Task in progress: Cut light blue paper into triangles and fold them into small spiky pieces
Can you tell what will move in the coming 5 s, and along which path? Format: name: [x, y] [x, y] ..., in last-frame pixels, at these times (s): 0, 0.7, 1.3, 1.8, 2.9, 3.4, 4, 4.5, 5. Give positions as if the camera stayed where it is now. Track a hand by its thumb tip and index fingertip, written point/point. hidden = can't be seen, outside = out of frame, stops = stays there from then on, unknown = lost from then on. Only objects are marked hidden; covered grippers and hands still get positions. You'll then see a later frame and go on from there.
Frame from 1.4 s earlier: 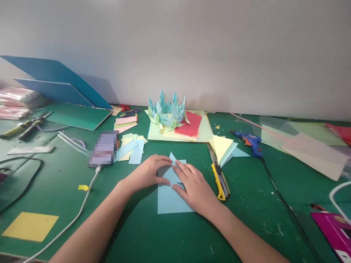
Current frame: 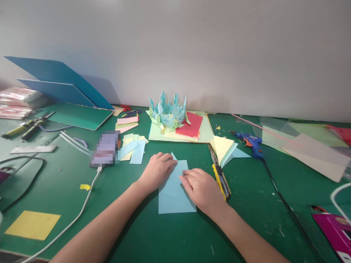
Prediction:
folded light blue paper: [173, 179] [174, 179] [176, 177] [170, 148] [170, 182] [171, 182] [174, 173] [176, 173] [178, 168]
left hand: [173, 165]/[176, 165] [176, 165]/[177, 167] [174, 165]/[175, 168] [154, 146]/[151, 147] [170, 164]/[174, 167] [173, 168]/[175, 171] [170, 169]/[173, 172] [172, 176]/[174, 171] [171, 169]/[175, 172]
right hand: [182, 175]/[182, 184] [184, 173]/[180, 169] [186, 173]/[185, 179] [188, 168]/[187, 169] [180, 189]/[172, 193] [183, 192]/[176, 195] [183, 178]/[187, 183] [181, 177]/[186, 180] [182, 173]/[186, 178]

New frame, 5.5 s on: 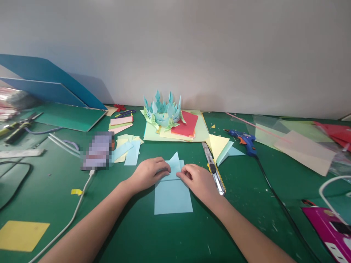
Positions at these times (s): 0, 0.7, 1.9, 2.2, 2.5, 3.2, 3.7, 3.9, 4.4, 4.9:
yellow utility knife: [214, 174] [214, 174] [214, 174] [214, 174] [214, 174] [214, 174] [214, 174] [214, 174] [209, 167] [204, 167]
left hand: [168, 171]/[169, 173] [167, 172]/[172, 172] [166, 172]/[172, 171] [165, 172]/[172, 172] [166, 172]/[171, 172] [165, 171]/[171, 173] [165, 172]/[172, 173] [165, 173]/[172, 172] [169, 182]/[172, 172] [167, 180]/[170, 175]
right hand: [178, 173]/[184, 179] [178, 172]/[184, 178] [185, 176]/[179, 180] [181, 180]/[173, 179] [171, 187]/[168, 179] [162, 191]/[154, 183] [166, 184]/[167, 187] [176, 175]/[181, 187] [201, 162]/[207, 171] [200, 165]/[198, 160]

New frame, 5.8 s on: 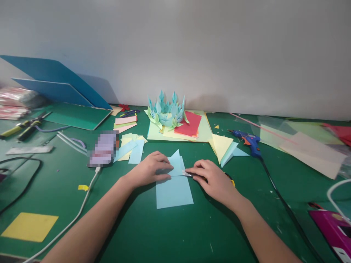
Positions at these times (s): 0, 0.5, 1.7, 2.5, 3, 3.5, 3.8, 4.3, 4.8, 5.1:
yellow utility knife: [207, 179] [204, 178] [201, 175] [201, 172] [195, 176] [190, 176] [186, 177] [182, 178] [197, 162] [197, 163]
left hand: [170, 176]/[173, 171] [168, 169]/[174, 170] [169, 174]/[175, 160] [168, 175]/[166, 163] [166, 167]/[172, 171] [163, 165]/[173, 171] [163, 165]/[173, 171] [165, 165]/[174, 173] [170, 178]/[173, 161] [168, 167]/[172, 165]
right hand: [195, 174]/[184, 172] [196, 177]/[183, 175] [201, 174]/[190, 172] [196, 169]/[186, 167] [191, 174]/[181, 173] [185, 175]/[177, 175] [183, 175]/[175, 175] [178, 179]/[171, 177] [197, 161]/[191, 155] [193, 164]/[188, 155]

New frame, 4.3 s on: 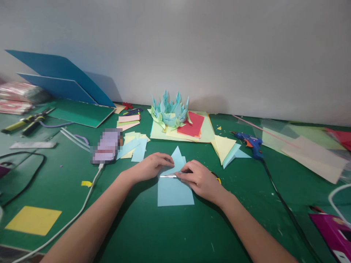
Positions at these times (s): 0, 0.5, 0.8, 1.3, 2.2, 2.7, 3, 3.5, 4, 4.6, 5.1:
folded light blue paper: [177, 161] [177, 162] [177, 159] [177, 169] [218, 144] stops
light blue paper sheet: [175, 188] [175, 188] [175, 188] [175, 188] [175, 188] [175, 181] [174, 182] [184, 173] [179, 175] [181, 177] [186, 182]
yellow utility knife: [185, 177] [201, 161] [201, 162] [223, 172] stops
light blue paper strip: hidden hidden hidden [166, 159] [141, 145] [136, 146] stops
left hand: [168, 164]/[176, 172] [173, 177]/[176, 160] [171, 166]/[175, 164] [170, 159]/[171, 162] [140, 145]/[143, 142] [170, 167]/[166, 152] [171, 168]/[169, 161] [176, 160]/[172, 158] [175, 157]/[170, 167] [179, 162]/[177, 168] [187, 174]/[185, 168]
right hand: [180, 178]/[173, 176] [200, 161]/[194, 155] [195, 163]/[190, 155] [192, 166]/[187, 169] [217, 154]/[214, 149] [180, 178]/[178, 163] [180, 179]/[174, 162] [196, 164]/[193, 164] [190, 171]/[177, 162] [186, 170]/[183, 162] [181, 173]/[181, 176]

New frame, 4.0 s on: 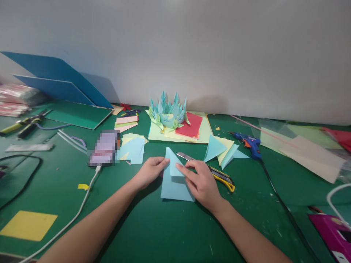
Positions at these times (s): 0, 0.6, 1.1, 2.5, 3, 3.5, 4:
light blue paper sheet: [175, 178] [177, 180] [183, 185] [188, 195] [187, 202] [188, 196] [189, 189]
left hand: [173, 159]/[168, 169] [177, 164]/[175, 170] [185, 176]/[183, 170] [183, 186]/[190, 185] [179, 192]/[195, 186] [177, 189]/[193, 178] [179, 188]/[189, 161]
right hand: [188, 173]/[174, 164] [184, 172]/[181, 164] [179, 175]/[179, 178] [189, 163]/[194, 171] [190, 164]/[191, 169] [191, 161]/[188, 166] [186, 166]/[189, 171]

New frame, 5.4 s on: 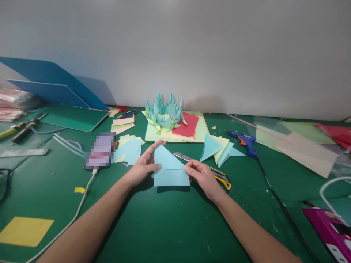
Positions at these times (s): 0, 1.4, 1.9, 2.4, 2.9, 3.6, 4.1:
light blue paper sheet: [169, 168] [165, 182] [167, 178] [170, 174] [171, 174] [172, 172] [172, 171]
left hand: [163, 166]/[164, 141] [161, 163]/[168, 167] [165, 171]/[169, 170] [167, 175]/[166, 178] [166, 178]/[169, 172] [163, 173]/[168, 177] [161, 174]/[168, 177]
right hand: [182, 166]/[189, 174] [176, 189]/[168, 189] [176, 185]/[172, 186] [176, 179]/[177, 184] [174, 175]/[176, 178] [177, 172]/[175, 169] [177, 173]/[177, 175]

